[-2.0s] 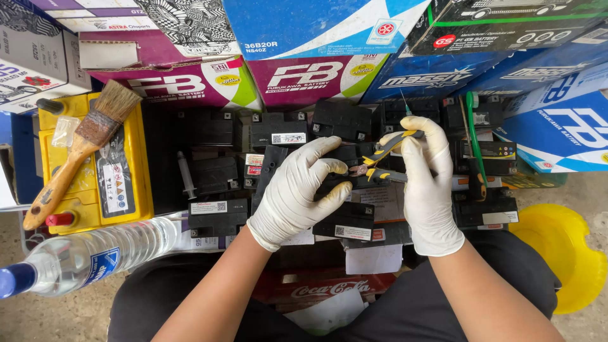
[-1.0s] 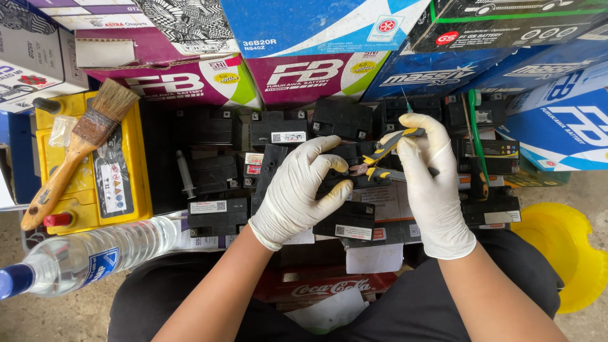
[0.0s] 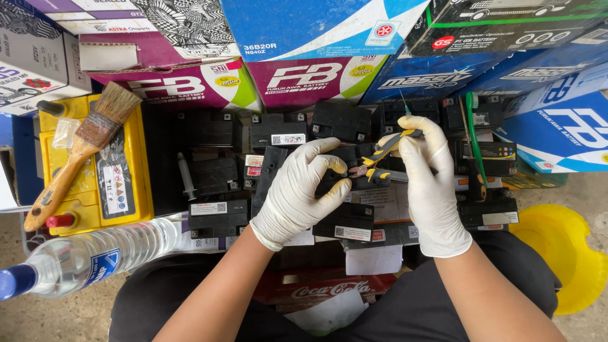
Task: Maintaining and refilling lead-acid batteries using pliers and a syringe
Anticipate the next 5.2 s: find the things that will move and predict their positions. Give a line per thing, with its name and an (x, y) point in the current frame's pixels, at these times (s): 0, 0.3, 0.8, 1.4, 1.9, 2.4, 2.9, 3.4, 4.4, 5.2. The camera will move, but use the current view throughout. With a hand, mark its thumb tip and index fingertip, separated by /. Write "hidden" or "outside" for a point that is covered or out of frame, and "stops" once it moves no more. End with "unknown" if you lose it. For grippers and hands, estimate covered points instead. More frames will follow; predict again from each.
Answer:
right hand: (405, 139)/(401, 122) (406, 138)/(401, 122) (400, 140)/(399, 122) (400, 147)/(400, 124) (402, 143)/(401, 121) (405, 139)/(402, 119) (408, 139)/(401, 122) (401, 145)/(401, 123) (400, 144)/(401, 124) (395, 147)/(400, 124)

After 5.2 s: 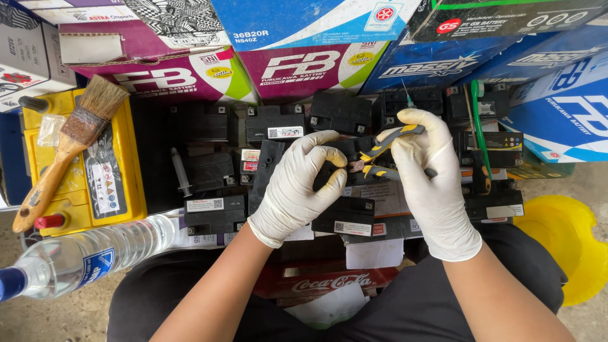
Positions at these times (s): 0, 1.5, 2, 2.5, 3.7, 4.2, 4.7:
left hand: (344, 172)/(342, 163) (341, 177)/(338, 162) (341, 179)/(340, 164) (340, 181)/(340, 165) (329, 163)/(327, 156) (272, 146)/(269, 139) (232, 146)/(231, 137)
right hand: (395, 141)/(400, 116) (397, 154)/(402, 114) (401, 144)/(404, 115) (405, 144)/(404, 116) (402, 133)/(400, 114) (402, 138)/(401, 118) (399, 140)/(399, 118)

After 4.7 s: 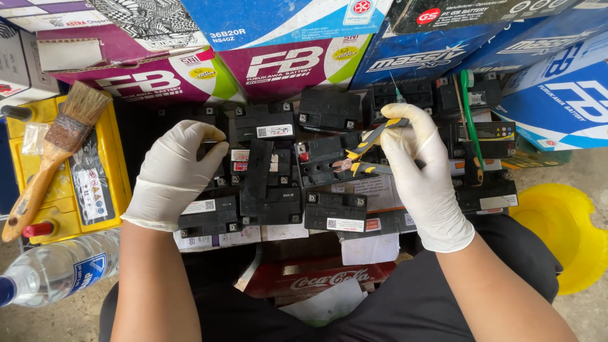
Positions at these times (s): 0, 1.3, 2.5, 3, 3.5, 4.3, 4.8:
left hand: (222, 147)/(220, 139) (235, 174)/(232, 167) (242, 166)/(227, 161) (235, 178)/(234, 171) (232, 173)/(232, 164) (237, 171)/(242, 143) (323, 183)/(320, 153)
right hand: (386, 136)/(386, 114) (390, 139)/(389, 116) (381, 154)/(388, 114) (381, 148)/(385, 115) (381, 149)/(383, 114) (385, 143)/(386, 112) (400, 147)/(400, 115)

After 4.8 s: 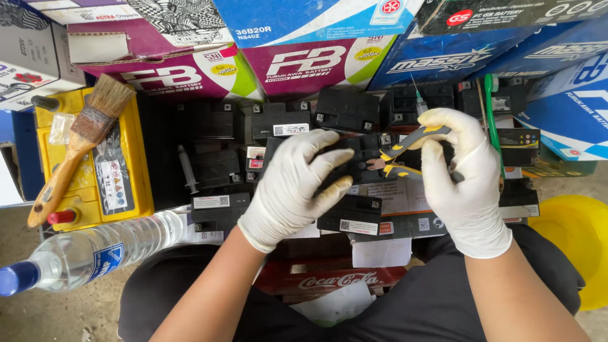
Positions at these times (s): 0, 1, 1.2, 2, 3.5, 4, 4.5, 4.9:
left hand: (348, 182)/(347, 152) (346, 183)/(352, 164) (347, 183)/(351, 165) (349, 178)/(348, 164) stops
right hand: (429, 149)/(432, 116) (423, 143)/(421, 112) (423, 143)/(420, 113) (428, 151)/(427, 117) (424, 150)/(423, 117) (425, 148)/(424, 115) (423, 149)/(421, 114) (418, 150)/(416, 117)

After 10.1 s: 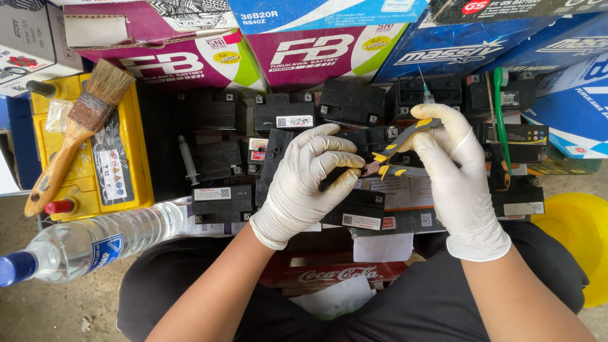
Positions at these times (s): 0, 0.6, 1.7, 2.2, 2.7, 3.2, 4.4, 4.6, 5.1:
yellow and grey handled pliers: (395, 158) (393, 159) (396, 158) (395, 160) (394, 163) (397, 168) (398, 157) (398, 154) (433, 134)
left hand: (355, 174)/(355, 162) (354, 177)/(358, 164) (355, 177)/(357, 162) (355, 178)/(358, 164) (356, 178)/(358, 166) (360, 175)/(362, 164) (356, 170)/(358, 156) (353, 168)/(355, 154) (288, 125)/(280, 117)
right hand: (421, 146)/(416, 112) (419, 147)/(413, 110) (420, 144)/(415, 107) (420, 146)/(415, 110) (417, 150)/(416, 112) (420, 163)/(423, 116) (429, 146)/(433, 112) (434, 143)/(435, 108) (479, 119)/(478, 83)

